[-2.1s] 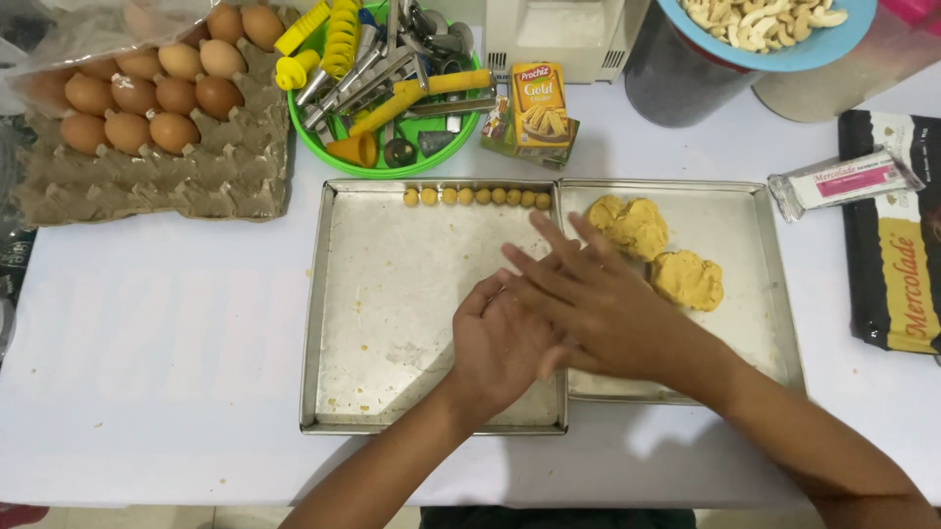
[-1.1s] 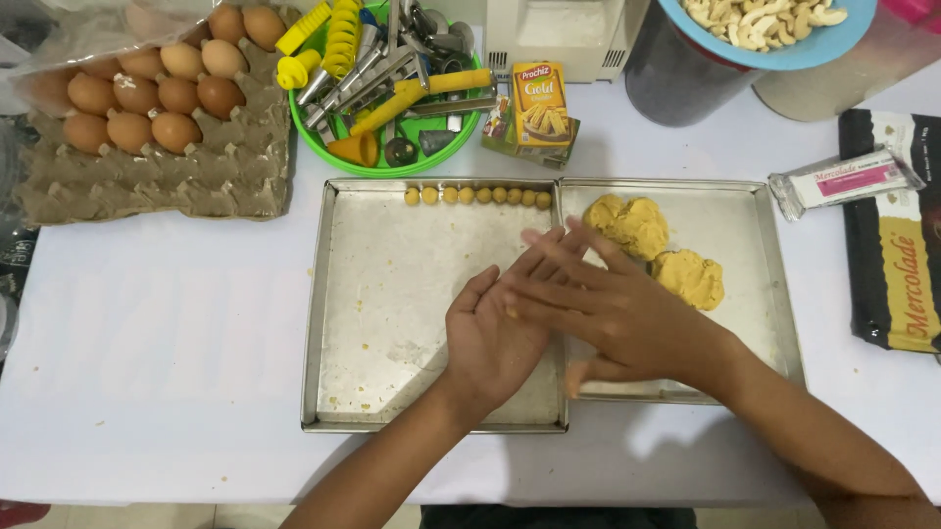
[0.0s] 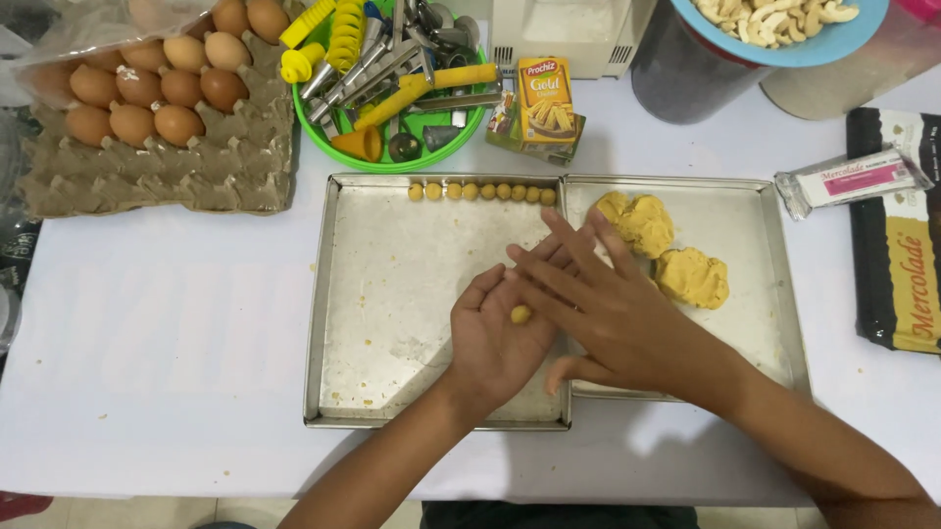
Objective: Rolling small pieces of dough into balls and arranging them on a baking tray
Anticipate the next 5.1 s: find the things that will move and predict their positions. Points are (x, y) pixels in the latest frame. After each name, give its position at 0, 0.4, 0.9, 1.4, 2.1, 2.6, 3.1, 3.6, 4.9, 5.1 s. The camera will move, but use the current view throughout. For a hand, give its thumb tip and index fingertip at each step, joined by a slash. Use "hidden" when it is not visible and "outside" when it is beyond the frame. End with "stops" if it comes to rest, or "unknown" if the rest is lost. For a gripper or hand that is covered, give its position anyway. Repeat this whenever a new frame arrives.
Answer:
small yellow dough ball: (520, 314) (518, 318) (522, 317) (525, 317) (515, 330) (518, 327) (496, 263) (399, 190) stops
left hand: (508, 266)/(565, 229) (499, 266)/(554, 226) (508, 268)/(567, 229) (509, 266)/(565, 232) (508, 269)/(563, 231) (511, 270)/(568, 238) (511, 273)/(517, 278) (501, 266)/(551, 232) (492, 270)/(542, 232) (493, 273)/(540, 236)
right hand: (535, 399)/(510, 277) (545, 409)/(509, 296) (547, 450)/(482, 337) (569, 403)/(519, 313) (546, 357)/(529, 305) (533, 333)/(518, 323) (509, 277)/(493, 260) (404, 190)/(408, 184) (510, 194)/(487, 203) (606, 240)/(626, 257)

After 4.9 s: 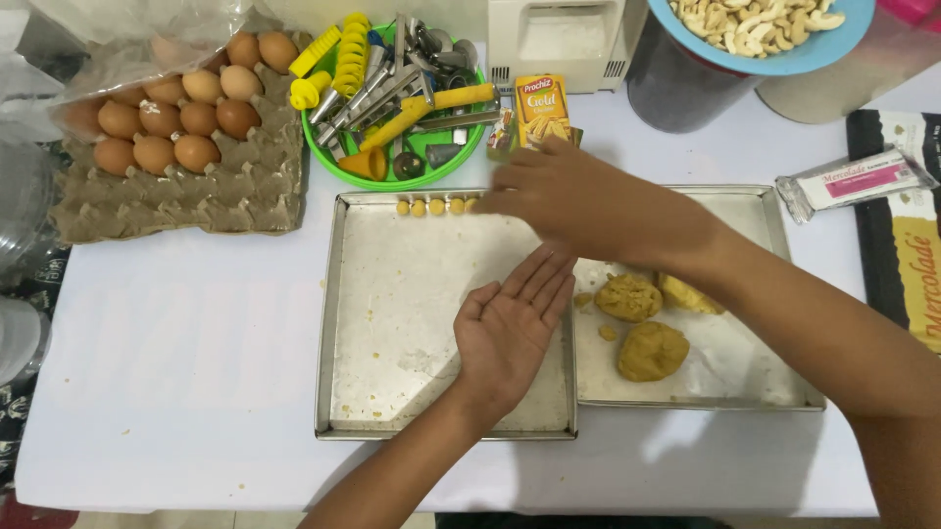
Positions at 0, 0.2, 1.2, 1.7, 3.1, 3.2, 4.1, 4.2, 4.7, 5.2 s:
small yellow dough ball: (582, 300) (582, 300) hidden hidden hidden hidden (517, 328) (519, 322) (511, 332) (516, 334)
right hand: (512, 209)/(490, 218) (607, 251)/(628, 267) (601, 328)/(600, 325) (609, 327)/(606, 325) (613, 317)/(617, 324) (614, 315)/(613, 324) (553, 317)/(517, 319) (543, 326)/(527, 312) (524, 341)/(509, 324) (520, 342)/(505, 344)

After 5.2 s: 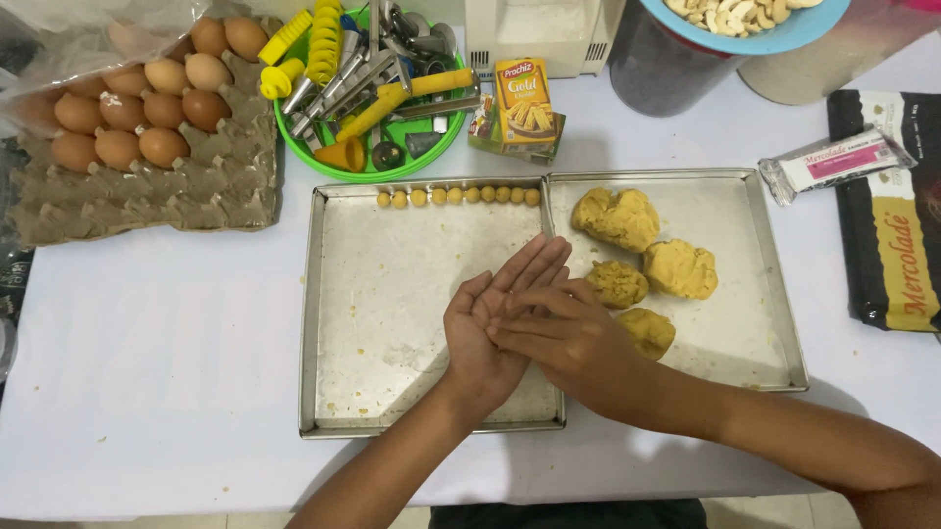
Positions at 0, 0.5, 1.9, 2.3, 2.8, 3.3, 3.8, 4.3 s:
small yellow dough ball: (503, 328) (508, 330) hidden hidden (521, 304) hidden hidden hidden
left hand: (486, 279)/(540, 236) (488, 277)/(541, 237) (492, 271)/(554, 233) (498, 276)/(558, 236) (500, 275)/(554, 241) (506, 277)/(566, 246) (490, 274)/(550, 234) (503, 267)/(558, 229)
right hand: (508, 336)/(492, 338) (510, 333)/(507, 323) (536, 426)/(503, 348) (556, 422)/(508, 350) (545, 363)/(514, 285) (531, 407)/(485, 316) (587, 400)/(530, 335) (530, 404)/(496, 312)

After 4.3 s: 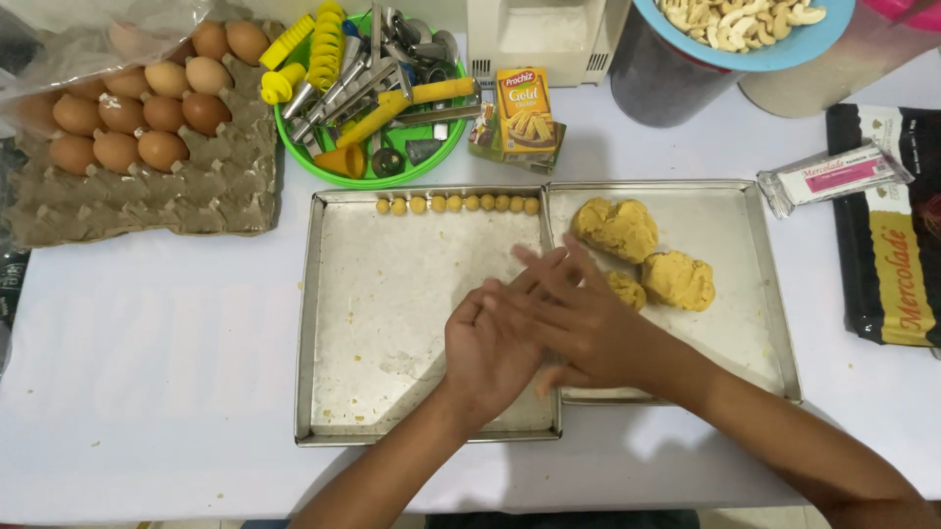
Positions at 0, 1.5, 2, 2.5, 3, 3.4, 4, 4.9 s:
small yellow dough ball: hidden (513, 330) (520, 311) (512, 321) (505, 330) (512, 337) (529, 339) (537, 335)
right hand: (526, 409)/(492, 317) (554, 435)/(503, 356) (563, 369)/(519, 299) (553, 434)/(489, 349) (529, 328)/(520, 316) (512, 353)/(512, 331) (522, 353)/(519, 330) (525, 350)/(528, 327)

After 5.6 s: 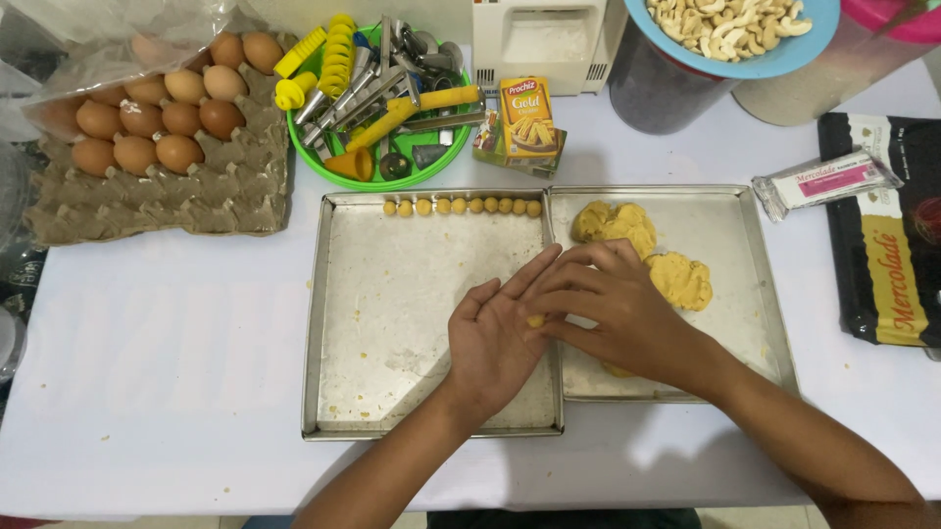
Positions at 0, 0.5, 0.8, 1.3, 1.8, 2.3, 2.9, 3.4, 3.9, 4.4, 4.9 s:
small yellow dough ball: (535, 319) (529, 306) (536, 308) (455, 236) hidden hidden (376, 203) stops
left hand: (494, 283)/(556, 247) (495, 281)/(554, 247) (492, 279)/(554, 244) (494, 272)/(535, 247) (493, 275)/(531, 255) (495, 276)/(534, 257) (493, 274)/(540, 249) stops
right hand: (533, 326)/(531, 312) (538, 313)/(523, 296) (538, 318)/(532, 300) (452, 246)/(455, 231) (374, 199)/(372, 206) (383, 193)/(375, 203) (389, 189)/(378, 196) (606, 231)/(584, 227) (669, 274)/(657, 249) (676, 263)/(660, 252) (678, 258)/(668, 258)

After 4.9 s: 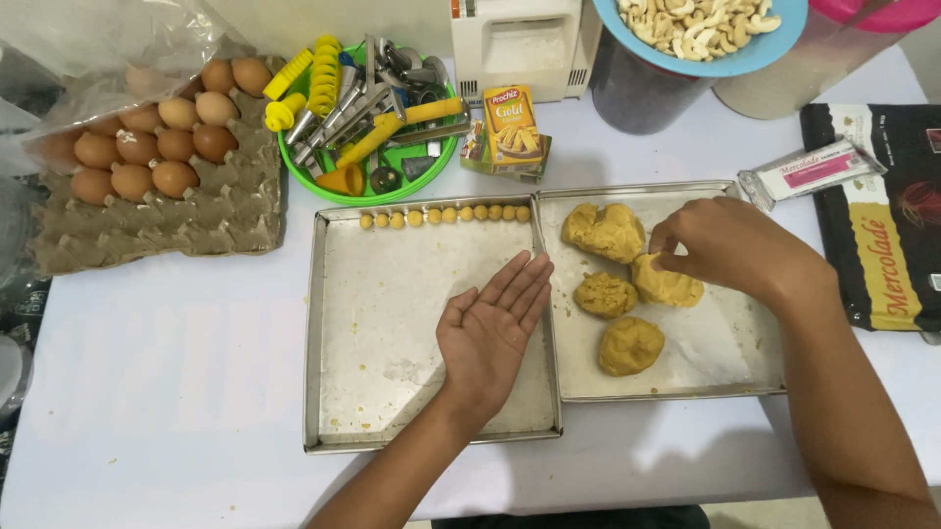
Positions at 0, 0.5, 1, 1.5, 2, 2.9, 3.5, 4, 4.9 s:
small piece of yellow dough: hidden hidden hidden (600, 300) (553, 312) (514, 340) (510, 333) stops
right hand: (668, 261)/(659, 261) (667, 262)/(669, 268) (668, 268)/(669, 274) (606, 296)/(601, 287) (568, 320)/(557, 303) (520, 349)/(505, 333) (516, 342)/(514, 330) (517, 331)/(509, 324) (527, 320)/(507, 333)

